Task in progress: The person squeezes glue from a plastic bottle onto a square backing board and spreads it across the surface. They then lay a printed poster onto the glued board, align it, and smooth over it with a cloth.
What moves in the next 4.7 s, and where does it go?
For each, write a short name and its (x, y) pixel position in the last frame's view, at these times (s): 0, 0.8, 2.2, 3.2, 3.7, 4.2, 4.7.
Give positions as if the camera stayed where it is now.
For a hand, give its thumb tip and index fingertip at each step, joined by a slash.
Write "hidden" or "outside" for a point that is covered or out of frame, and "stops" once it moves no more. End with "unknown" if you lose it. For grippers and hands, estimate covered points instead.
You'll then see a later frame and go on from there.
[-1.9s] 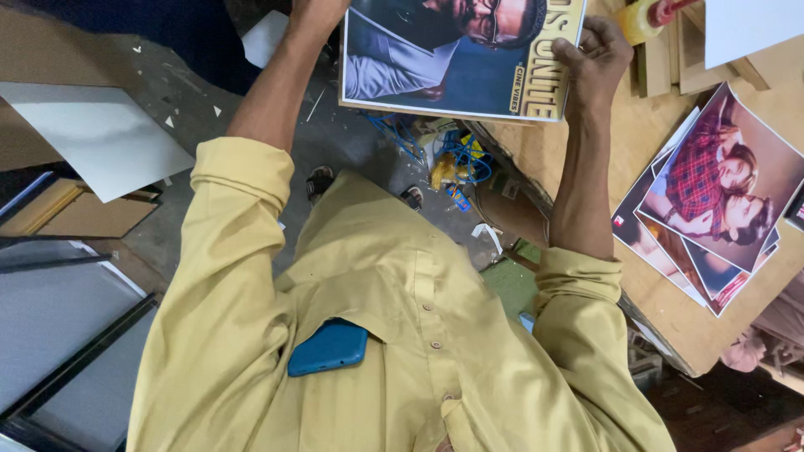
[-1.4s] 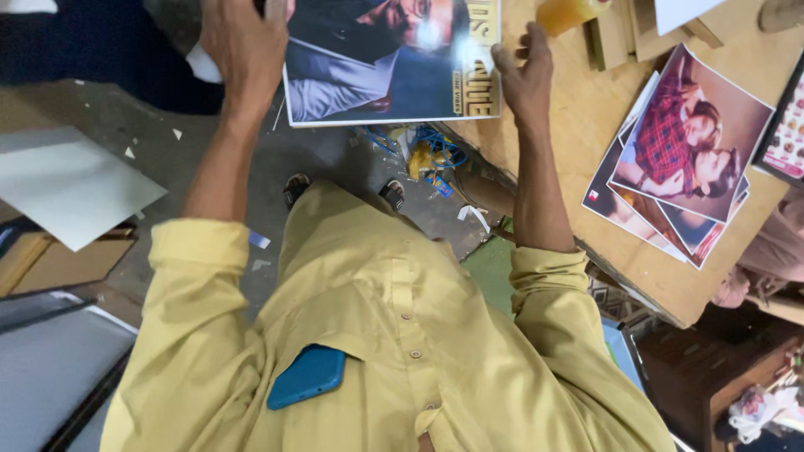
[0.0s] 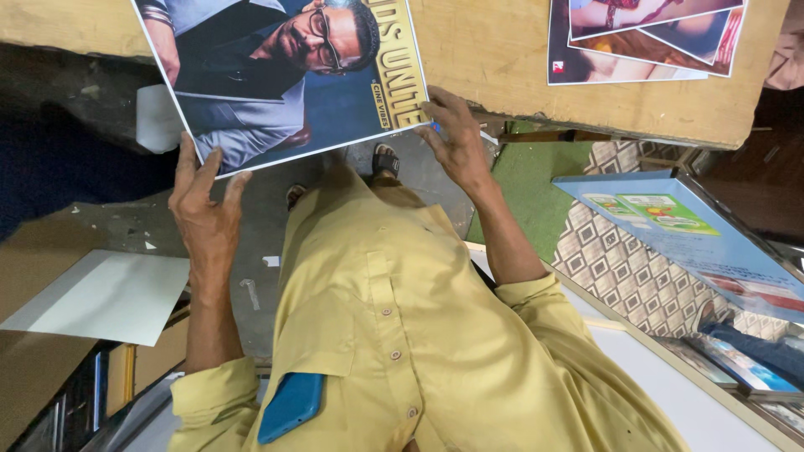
Legends Unite poster on backing board: (286, 63) (299, 92) (292, 42) (289, 38) (287, 56) (284, 54) (286, 50)
left hand: (246, 177)/(219, 150) (254, 177)/(229, 157) (176, 29)/(139, 21) outside outside outside outside
right hand: (418, 133)/(423, 105) (422, 128)/(428, 110) (454, 74)/(472, 57) outside outside outside outside

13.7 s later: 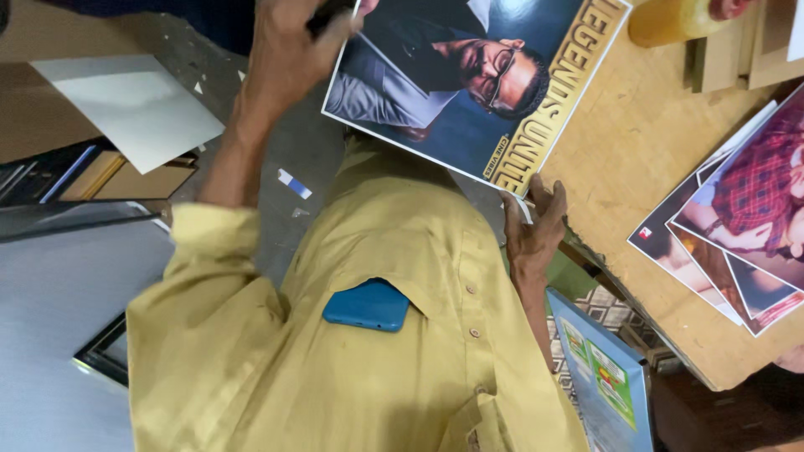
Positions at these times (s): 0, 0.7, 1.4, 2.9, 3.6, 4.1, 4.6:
Legends Unite poster on backing board: (471, 73) (478, 39) (477, 26) (487, 38) (487, 38) (487, 38) (426, 20)
crumpled white cloth: hidden hidden hidden outside (604, 207) (471, 302) (479, 286)
right hand: (506, 198)/(555, 182) (512, 177)/(555, 162) (533, 176)/(566, 161) (650, 171)/(690, 97) (566, 253)/(600, 203) (480, 310)/(476, 294) (487, 304)/(478, 278)

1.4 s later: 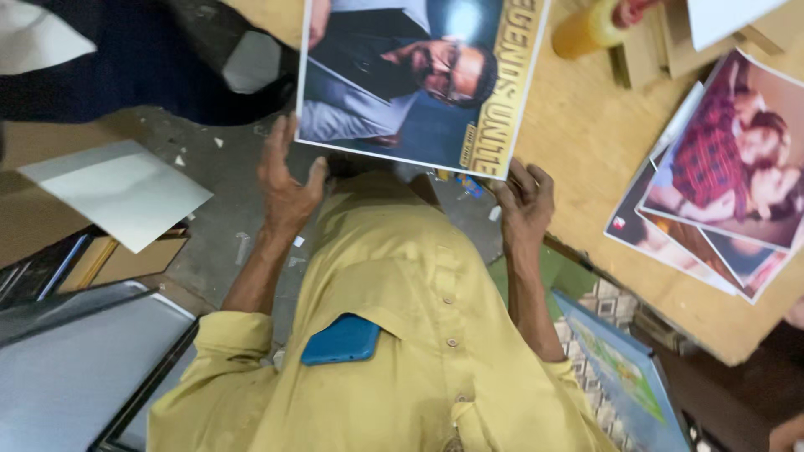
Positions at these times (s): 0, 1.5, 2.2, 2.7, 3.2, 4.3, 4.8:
Legends Unite poster on backing board: (415, 69) (421, 80) (421, 80) (421, 80) (369, 72) (360, 50) (356, 26)
crumpled white cloth: hidden outside (557, 203) (464, 312) (470, 296) (429, 66) outside
left hand: (319, 161)/(282, 119) outside (544, 161)/(574, 167) (418, 177)/(416, 155) (291, 96)/(324, 82) (326, 110)/(334, 91) (325, 106)/(338, 91)
right hand: (499, 185)/(526, 166) (588, 165)/(608, 96) (532, 250)/(552, 200) (473, 318)/(467, 304) (480, 312)/(467, 289) (453, 48)/(449, 29) (446, 30)/(447, 19)

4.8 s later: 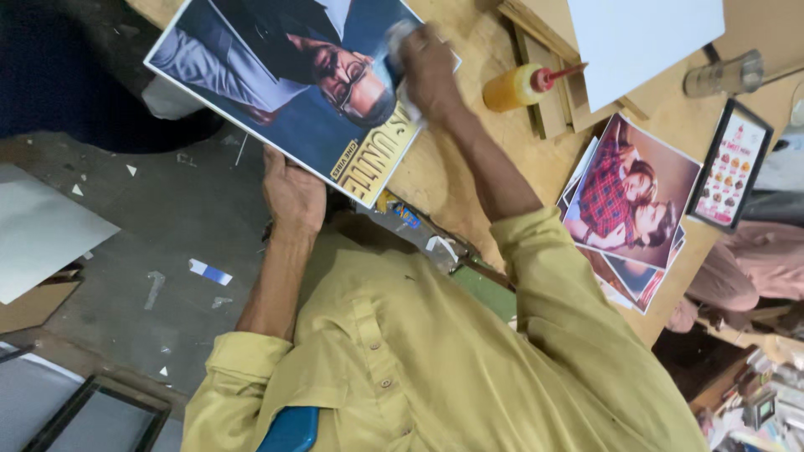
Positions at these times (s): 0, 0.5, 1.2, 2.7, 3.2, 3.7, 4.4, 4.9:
Legends Unite poster on backing board: (308, 73) (288, 57) (301, 20) (289, 20) (305, 13) (328, 26) (302, 42) (306, 43)
crumpled white cloth: (402, 50) (317, 120) (259, 69) outside outside (435, 17) (304, 10) (191, 4)
left hand: (267, 142)/(281, 128) (273, 135)/(264, 121) (297, 137)/(280, 123) (263, 97)/(250, 94) (286, 118)/(269, 114) (285, 124)/(273, 122) (299, 127)/(267, 101) (254, 118)/(275, 102)
right hand: (387, 80)/(388, 71) (356, 60)/(359, 56) (287, 8)/outside outside unknown

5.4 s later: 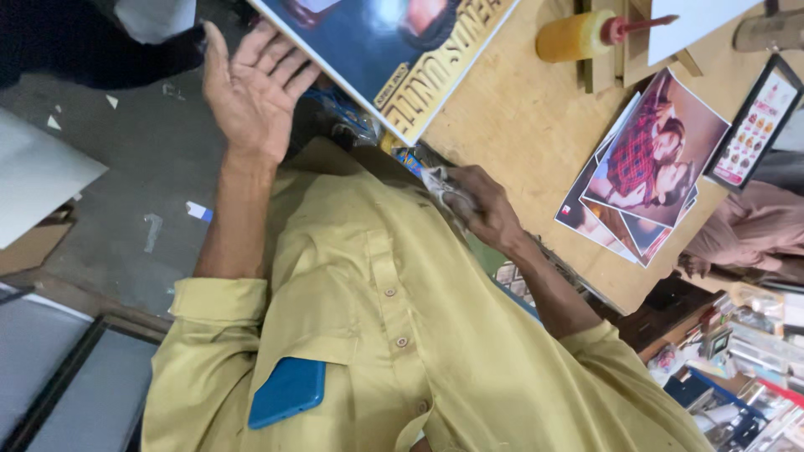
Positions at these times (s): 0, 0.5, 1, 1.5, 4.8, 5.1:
Legends Unite poster on backing board: (383, 44) (353, 20) outside (352, 15) hidden hidden
crumpled white cloth: (446, 192) (458, 230) (468, 30) (438, 218) (518, 200) (621, 244)
left hand: (204, 38)/(284, 19) (336, 71)/(324, 67) (347, 81)/(334, 62) (333, 72)/(321, 66) unknown
right hand: (445, 193)/(442, 171) (470, 235)/(458, 197) (468, 36)/(477, 23) (437, 245)/(427, 217) (515, 213)/(522, 185) (611, 242)/(633, 235)

